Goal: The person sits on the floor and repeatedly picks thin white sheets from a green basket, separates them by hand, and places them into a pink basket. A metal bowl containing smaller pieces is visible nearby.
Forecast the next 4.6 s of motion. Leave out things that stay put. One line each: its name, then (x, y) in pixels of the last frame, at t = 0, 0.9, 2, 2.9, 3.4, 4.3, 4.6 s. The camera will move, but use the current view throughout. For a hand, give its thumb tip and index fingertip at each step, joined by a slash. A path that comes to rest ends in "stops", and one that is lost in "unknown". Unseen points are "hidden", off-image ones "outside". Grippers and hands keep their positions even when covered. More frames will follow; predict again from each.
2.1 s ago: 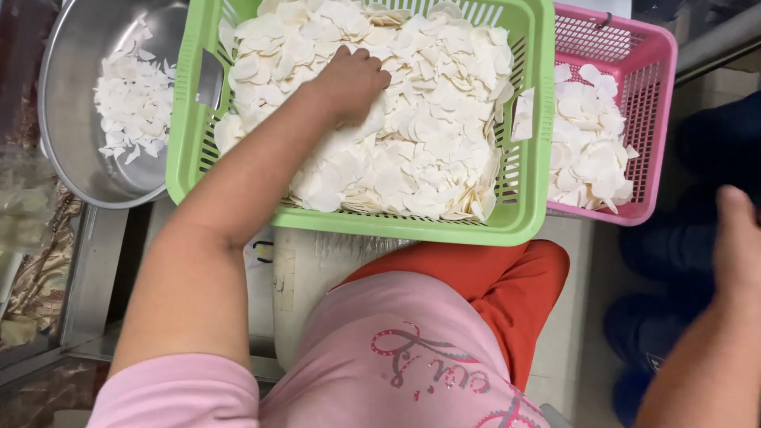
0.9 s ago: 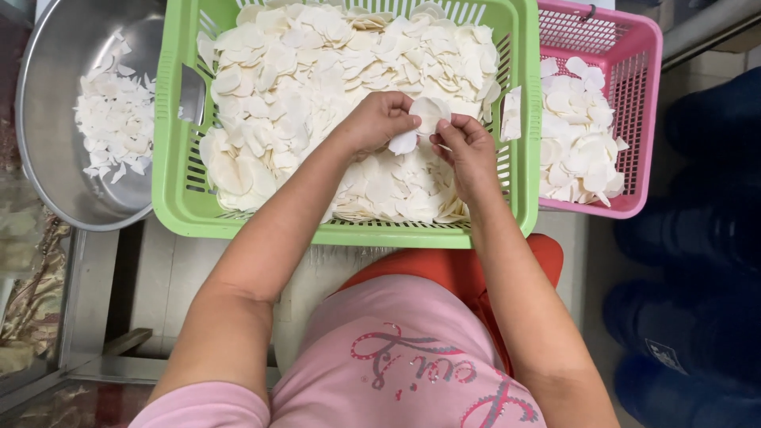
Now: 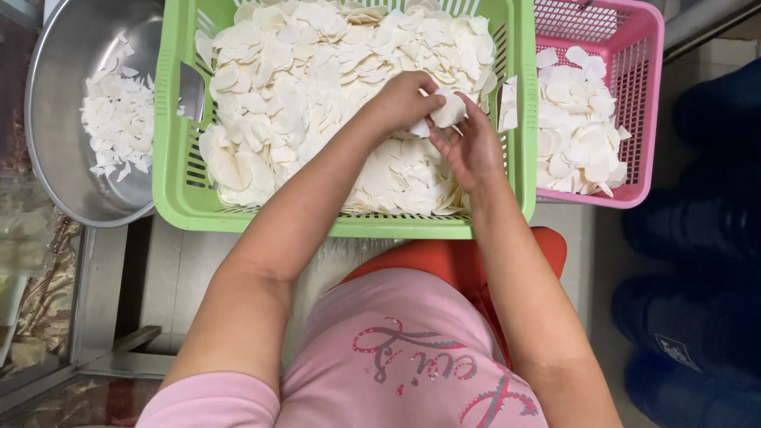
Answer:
bunch of thin white slices: (442, 113) (591, 102) hidden hidden hidden hidden hidden
small white slice fragment: hidden hidden (398, 125) (320, 107) hidden hidden hidden
left hand: (443, 98)/(438, 98) (423, 148)/(412, 130) (387, 128)/(390, 127) (325, 113)/(332, 89) (147, 74)/(149, 61) (331, 172)/(332, 134) (331, 171)/(330, 143)
right hand: (466, 103)/(456, 93) (604, 103)/(616, 98) (425, 157)/(424, 146) (406, 146)/(407, 145) (430, 139)/(435, 114) (414, 165)/(421, 144) (416, 166)/(421, 144)

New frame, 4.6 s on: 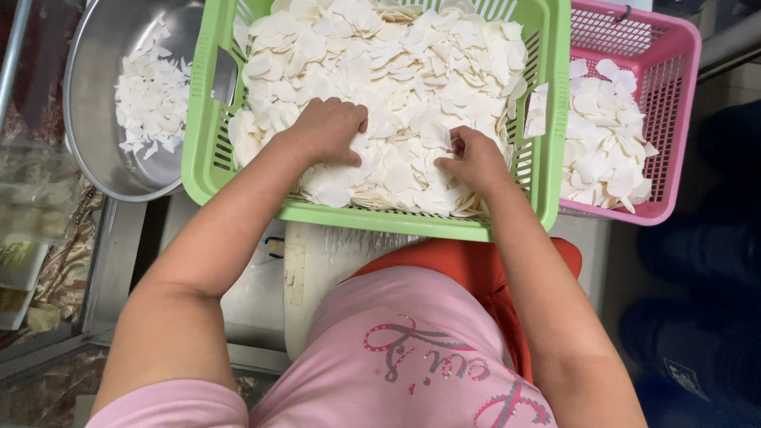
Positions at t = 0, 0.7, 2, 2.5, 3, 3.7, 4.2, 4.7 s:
bunch of thin white slices: hidden (371, 139) (457, 108) (451, 108) (456, 108) (493, 120) (592, 114) hidden
left hand: (357, 163)/(358, 135) (373, 140)/(378, 130) (456, 108)/(449, 88) (453, 105)/(444, 87) (453, 107)/(452, 93) (481, 112)/(502, 88) (414, 139)/(426, 146) (405, 130)/(412, 138)
right hand: (439, 166)/(446, 144) (442, 160)/(444, 150) (482, 114)/(481, 104) (481, 110)/(481, 106) (489, 110)/(485, 108) (509, 103)/(509, 96) (622, 90)/(617, 76) (647, 119)/(696, 104)

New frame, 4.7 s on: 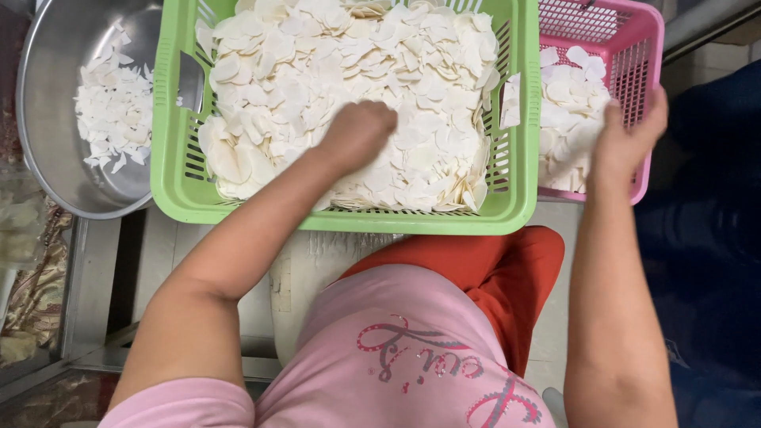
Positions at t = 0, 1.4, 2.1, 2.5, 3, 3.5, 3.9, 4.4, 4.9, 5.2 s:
bunch of thin white slices: hidden hidden hidden hidden (417, 143) (423, 144) (432, 113) (445, 122) (448, 128) (460, 122)
left hand: (379, 127)/(387, 134) (384, 160)/(386, 136) (394, 140)/(392, 123) (405, 142)/(396, 125) (409, 148)/(405, 133) (411, 144)/(414, 129) (420, 96)/(420, 85) (440, 94)/(442, 89) (443, 105)/(446, 92) (377, 59)/(387, 57)
right hand: (615, 103)/(660, 87) (418, 179)/(419, 157) (419, 178)/(420, 166) (446, 138)/(446, 123) (428, 154)/(429, 133) (434, 140)/(431, 129) (457, 117)/(459, 107) (472, 99)/(449, 104) (450, 109)/(449, 105) (470, 107)/(469, 100)

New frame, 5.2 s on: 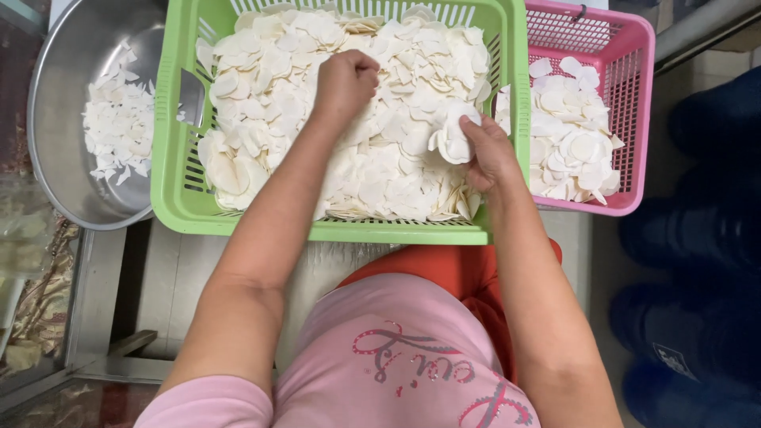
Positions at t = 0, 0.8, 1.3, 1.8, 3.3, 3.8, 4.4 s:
left hand: (371, 74)/(381, 71) (392, 116)/(395, 115) (385, 158)/(385, 152) (384, 173)/(388, 159) (431, 123)/(430, 99) (445, 121)/(429, 92) (441, 110)/(426, 92)
right hand: (463, 118)/(463, 111) (594, 118)/(618, 93) (422, 168)/(406, 149) (421, 171)/(406, 154) (460, 113)/(460, 111) (473, 114)/(471, 117) (477, 112)/(478, 109)

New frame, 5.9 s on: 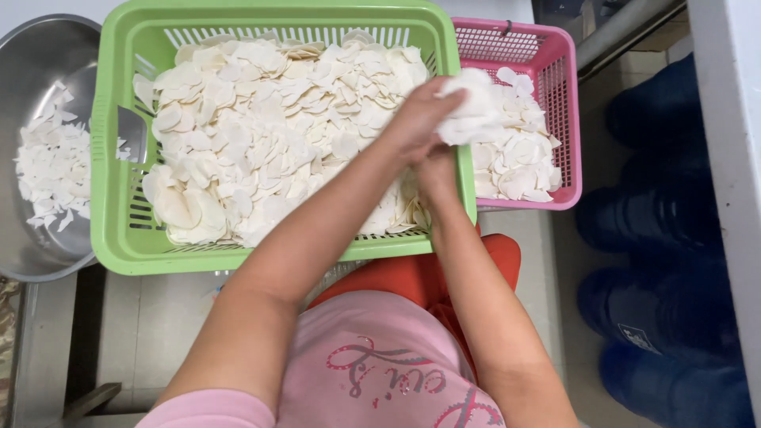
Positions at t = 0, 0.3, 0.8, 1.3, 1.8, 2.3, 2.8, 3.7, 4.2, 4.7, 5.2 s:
bunch of thin white slices: hidden hidden hidden hidden hidden hidden hidden (360, 132) (368, 135) (369, 141) (377, 137)
left hand: (465, 95)/(459, 81) (535, 130)/(528, 123) (406, 144)/(404, 143) (209, 113)/(228, 122) (113, 172)/(147, 152) (176, 212)/(177, 209) (169, 182)/(171, 186) (343, 128)/(345, 120) (337, 131)/(345, 125) (351, 134)/(350, 125) (351, 143)/(351, 124)
right hand: (406, 140)/(425, 115) (399, 155)/(416, 131) (413, 144)/(422, 118) (374, 159)/(375, 143) (376, 155)/(378, 142) (381, 155)/(383, 138) (380, 155)/(381, 137) (384, 141)/(382, 123) (384, 134)/(386, 127) (370, 145)/(377, 128) (390, 137)/(393, 121)

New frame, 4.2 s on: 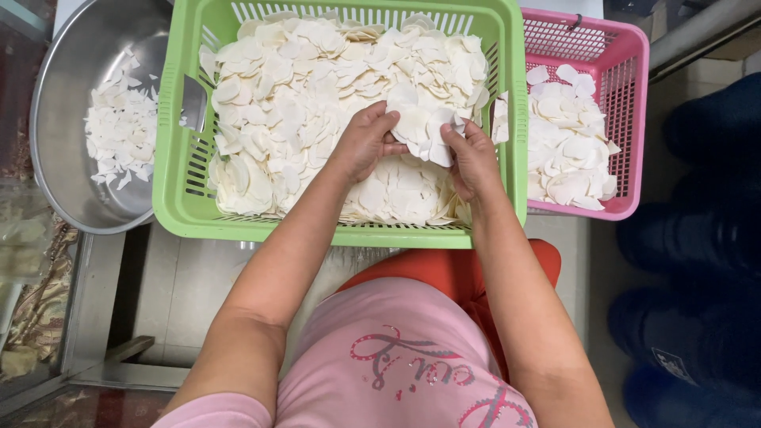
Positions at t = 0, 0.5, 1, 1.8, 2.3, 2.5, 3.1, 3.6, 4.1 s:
bunch of thin white slices: (424, 124) (428, 129) (435, 126) (453, 127) (590, 133) hidden hidden hidden hidden
left hand: (394, 116)/(401, 112) (411, 121)/(411, 112) (409, 129)/(411, 110) (445, 128)/(431, 122) (269, 119)/(273, 100) (329, 136)/(296, 102) (305, 130)/(292, 105) (310, 137)/(300, 100) (301, 124)/(303, 96)
right hand: (443, 124)/(444, 117) (430, 134)/(438, 117) (449, 127)/(452, 111) (448, 132)/(453, 120) (585, 127)/(598, 118) (576, 136)/(604, 134) (475, 117)/(479, 91) (446, 138)/(449, 118) (445, 141)/(447, 119)

